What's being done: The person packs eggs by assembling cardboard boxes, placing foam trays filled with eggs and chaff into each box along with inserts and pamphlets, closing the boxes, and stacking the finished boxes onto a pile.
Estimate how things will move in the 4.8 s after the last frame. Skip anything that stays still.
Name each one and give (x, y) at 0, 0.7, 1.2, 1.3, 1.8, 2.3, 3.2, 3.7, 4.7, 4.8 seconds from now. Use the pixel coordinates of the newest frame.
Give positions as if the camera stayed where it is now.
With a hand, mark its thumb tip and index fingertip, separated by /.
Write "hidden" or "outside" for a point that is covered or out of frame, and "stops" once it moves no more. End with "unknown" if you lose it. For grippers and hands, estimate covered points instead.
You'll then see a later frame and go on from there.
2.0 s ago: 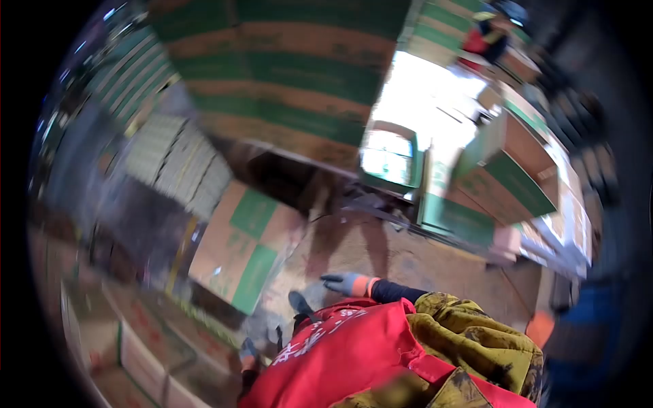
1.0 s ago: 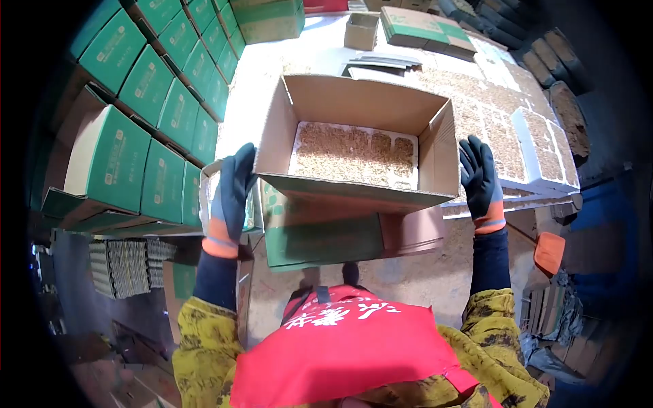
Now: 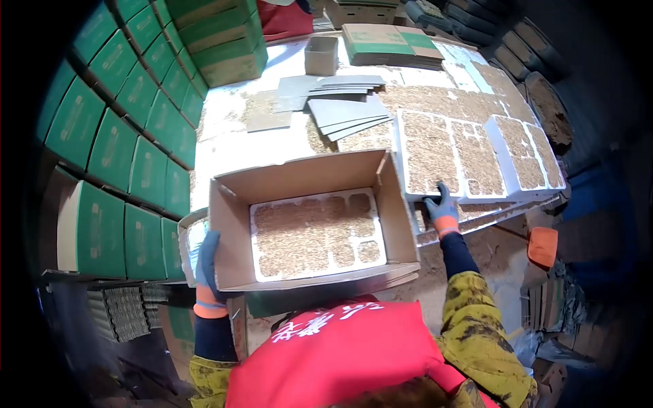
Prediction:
green and brown cardboard box: (311, 222) (304, 219) (311, 219) (313, 217) (258, 224) (311, 231) (311, 231) (311, 231) (313, 219) (318, 216)
white foam tray filled with chaff: (316, 235) (322, 233) (316, 237) (313, 236) (247, 261) hidden hidden hidden hidden hidden
white foam tray filled with chaff: (428, 153) (436, 195) (455, 175) (457, 170) (349, 196) (309, 231) (318, 239) (318, 239) (271, 247) (279, 240)
gray cardboard insert sheet: (345, 110) (345, 110) (345, 110) (345, 110) (345, 110) (345, 110) (335, 112) (326, 86) (299, 236) (291, 248)
left hand: (225, 253)/(217, 231) (223, 252)/(217, 228) (227, 248)/(220, 226) (228, 252)/(220, 231) (211, 242)/(216, 218) (204, 246)/(202, 238) (203, 264)/(197, 266) (188, 268)/(188, 268) (202, 239)/(204, 223) (212, 233)/(217, 219)
right hand: (427, 201)/(440, 185) (456, 227)/(464, 220) (496, 216)/(483, 202) (510, 216)/(494, 200) (479, 206)/(454, 187) (364, 217)/(375, 201) (362, 133)/(359, 103) (371, 101)/(362, 91) (354, 264)/(335, 254) (348, 274)/(332, 266)

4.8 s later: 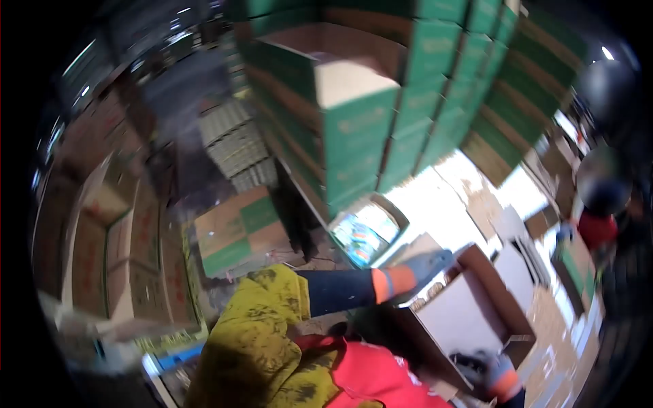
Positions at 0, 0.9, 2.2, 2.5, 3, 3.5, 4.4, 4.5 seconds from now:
green and brown cardboard box: (464, 316) (464, 320) (332, 26) (372, 28) (386, 43) (310, 28) (379, 65) (379, 65)
gray cardboard insert sheet: (461, 321) (476, 332) hidden hidden hidden hidden hidden hidden
green and brown cardboard box: (393, 281) (393, 281) (393, 281) (393, 281) (393, 281) (393, 281) (393, 281) (433, 314)
left hand: (447, 260)/(452, 255) (442, 277)/(439, 273) (260, 7)/(274, 8) (230, 36)/(243, 29) (259, 59)/(264, 52) (258, 66)/(256, 54) (379, 273)/(384, 245) (399, 280)/(392, 252)
right hand: (470, 366)/(468, 354) (490, 363)/(516, 346) (396, 67)/(388, 53) (412, 73)/(410, 61) (419, 93)/(424, 75) (352, 13)/(357, 7) (467, 335)/(478, 332) (483, 343)/(495, 347)

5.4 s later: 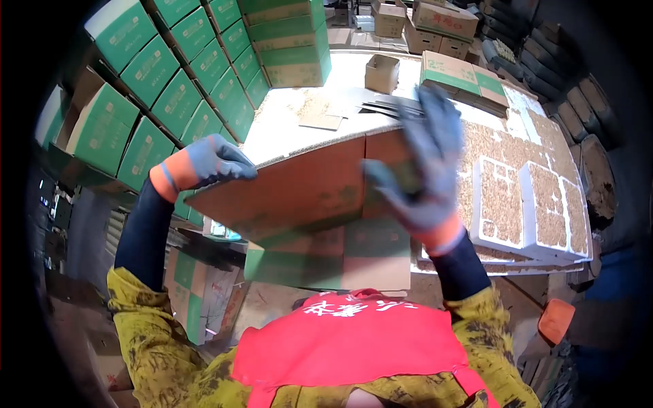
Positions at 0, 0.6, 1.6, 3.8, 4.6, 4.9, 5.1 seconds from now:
green and brown cardboard box: (306, 189) (296, 212) (325, 229) (334, 216) (277, 214) (326, 233) (335, 219)
white foam tray filled with chaff: (545, 207) (545, 207) (545, 207) (537, 225) (392, 206) (337, 212) (333, 216)
left hand: (243, 171)/(247, 170) (255, 212)/(275, 186) (282, 189)/(293, 181) (265, 190)/(265, 178) (258, 181)/(263, 172) (255, 198)/(256, 176) (258, 191)/(262, 171)
right hand: (386, 163)/(416, 107) (316, 182)/(318, 126) (367, 289)/(379, 253) (544, 259)/(550, 262) (476, 217)/(482, 185) (383, 213)/(401, 183) (389, 230)/(415, 226)

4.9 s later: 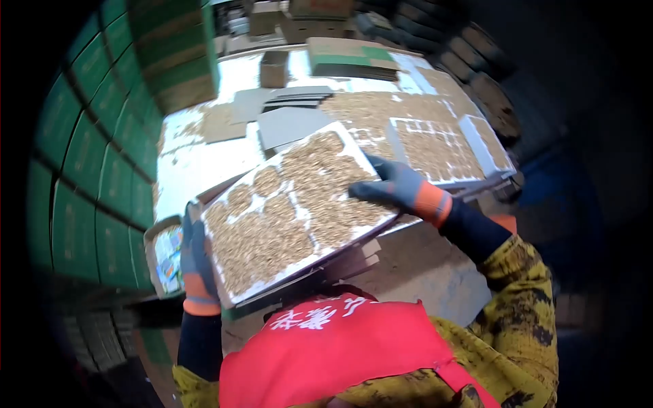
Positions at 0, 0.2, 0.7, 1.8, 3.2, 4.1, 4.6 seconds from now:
green and brown cardboard box: (286, 240) (289, 222) (292, 220) hidden (280, 220) stops
white foam tray filled with chaff: (294, 212) (290, 217) (343, 193) hidden hidden hidden hidden
white foam tray filled with chaff: (420, 151) (420, 151) (423, 153) (300, 200) (286, 227) (286, 227) (239, 251)
gray cardboard insert sheet: (291, 125) (291, 125) (291, 125) (291, 125) (287, 126) (292, 84) (284, 225)
small colorful pamphlet: hidden hidden hidden hidden (171, 282) (237, 200) hidden
left hand: (204, 235)/(197, 211) (206, 225)/(200, 202) (206, 229)/(199, 209) (200, 218)/(199, 196) (165, 285)/(165, 287) (224, 229)/(223, 213) (213, 249)/(207, 224)
right hand: (354, 190)/(350, 160) (351, 208)/(370, 196) (441, 173)/(455, 177) (394, 167)/(375, 150) (320, 130)/(310, 119) (350, 117)/(339, 96) (346, 219)/(325, 210)

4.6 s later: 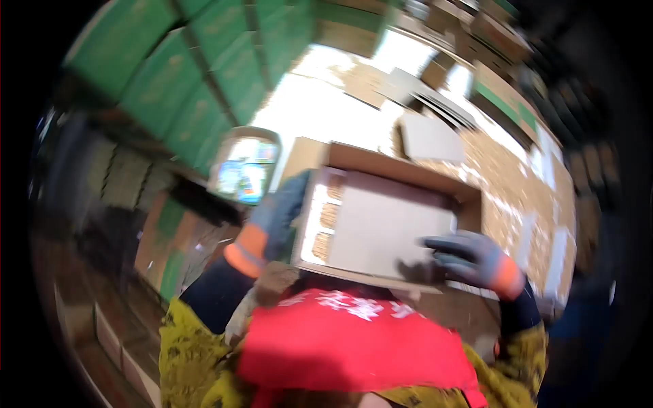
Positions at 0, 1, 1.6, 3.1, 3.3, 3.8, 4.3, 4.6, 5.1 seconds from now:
green and brown cardboard box: (388, 219) (401, 225) (423, 139) hidden hidden hidden hidden hidden hidden
gray cardboard insert sheet: (390, 226) (402, 240) hidden hidden hidden hidden hidden hidden hidden
left hand: (311, 201)/(320, 173) (344, 209)/(328, 185) (226, 138)/(268, 114) unknown
right hand: (446, 263)/(434, 242) (445, 252)/(458, 226) (485, 220)/(466, 188) unknown

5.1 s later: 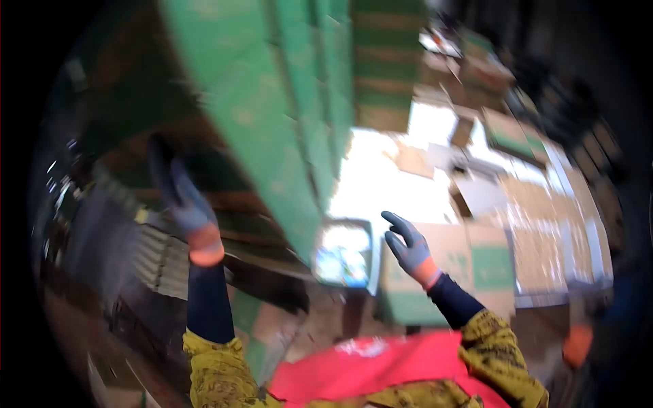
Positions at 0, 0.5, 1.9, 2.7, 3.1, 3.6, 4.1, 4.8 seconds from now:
green and brown cardboard box: (449, 273) (460, 267) (531, 263) (520, 287) (508, 262) (521, 254) (461, 269) (477, 257)
left hand: (177, 170)/(161, 151) (415, 253)/(389, 245) (455, 211)/(434, 215) (500, 224)/(477, 202) (530, 232)/(507, 215) (465, 225)/(459, 204) (424, 232)/(410, 220) (435, 230)/(426, 219)
right hand: (388, 238)/(387, 216) (497, 268)/(510, 257) (582, 296)/(582, 289) (534, 265)/(538, 234) (548, 220)/(533, 219) (546, 298)/(552, 272) (574, 268)/(576, 276) (586, 280)/(587, 273)

